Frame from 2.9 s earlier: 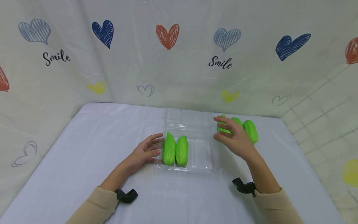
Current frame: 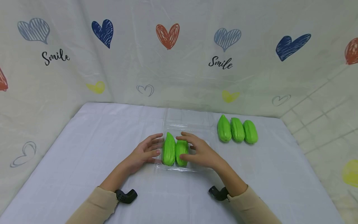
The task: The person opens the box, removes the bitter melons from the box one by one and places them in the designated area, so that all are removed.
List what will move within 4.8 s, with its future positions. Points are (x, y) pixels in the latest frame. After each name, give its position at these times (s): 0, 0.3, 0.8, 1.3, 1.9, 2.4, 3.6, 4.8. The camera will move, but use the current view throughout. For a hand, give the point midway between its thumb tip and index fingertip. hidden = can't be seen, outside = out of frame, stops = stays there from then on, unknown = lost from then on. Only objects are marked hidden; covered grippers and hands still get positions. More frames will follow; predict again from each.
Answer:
green toy bitter melon: (182, 152) (182, 152) (181, 151) (184, 150) (188, 149) (193, 148) (203, 147) (215, 147)
right hand: (183, 148) (182, 149) (182, 151) (184, 150) (188, 150) (194, 150) (204, 149) (216, 148)

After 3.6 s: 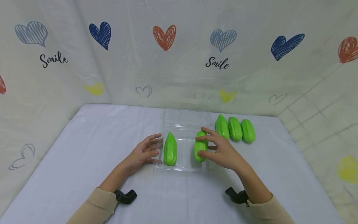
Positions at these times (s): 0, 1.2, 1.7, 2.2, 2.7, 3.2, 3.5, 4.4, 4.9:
green toy bitter melon: (201, 146) (213, 146) (218, 146) (223, 147) (229, 148) (231, 149) (232, 151) (234, 154) (234, 155)
right hand: (202, 148) (214, 147) (219, 147) (224, 147) (229, 148) (232, 150) (232, 152) (233, 156) (233, 156)

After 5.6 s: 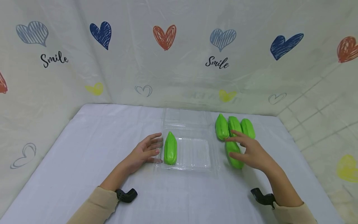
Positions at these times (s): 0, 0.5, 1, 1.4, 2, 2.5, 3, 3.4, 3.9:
right hand: (232, 148) (217, 143) (202, 142) (192, 144) (181, 147) (176, 149) (174, 151) (173, 153) (170, 153)

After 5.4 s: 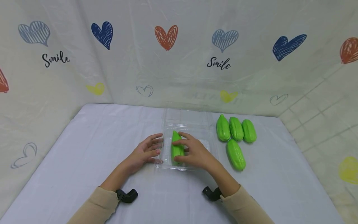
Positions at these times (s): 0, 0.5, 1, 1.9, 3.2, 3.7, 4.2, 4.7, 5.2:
green toy bitter melon with pointed tip: (177, 148) (182, 147) (187, 145) (199, 144) (215, 145) (220, 144) (226, 144) (233, 143) (240, 142)
right hand: (178, 152) (183, 151) (188, 151) (200, 150) (216, 150) (221, 149) (227, 149) (234, 147) (241, 148)

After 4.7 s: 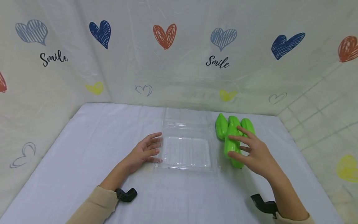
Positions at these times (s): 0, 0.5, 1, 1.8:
green toy bitter melon with pointed tip: (232, 141) (239, 141) (245, 142) hidden
right hand: (233, 146) (240, 146) (247, 147) unknown

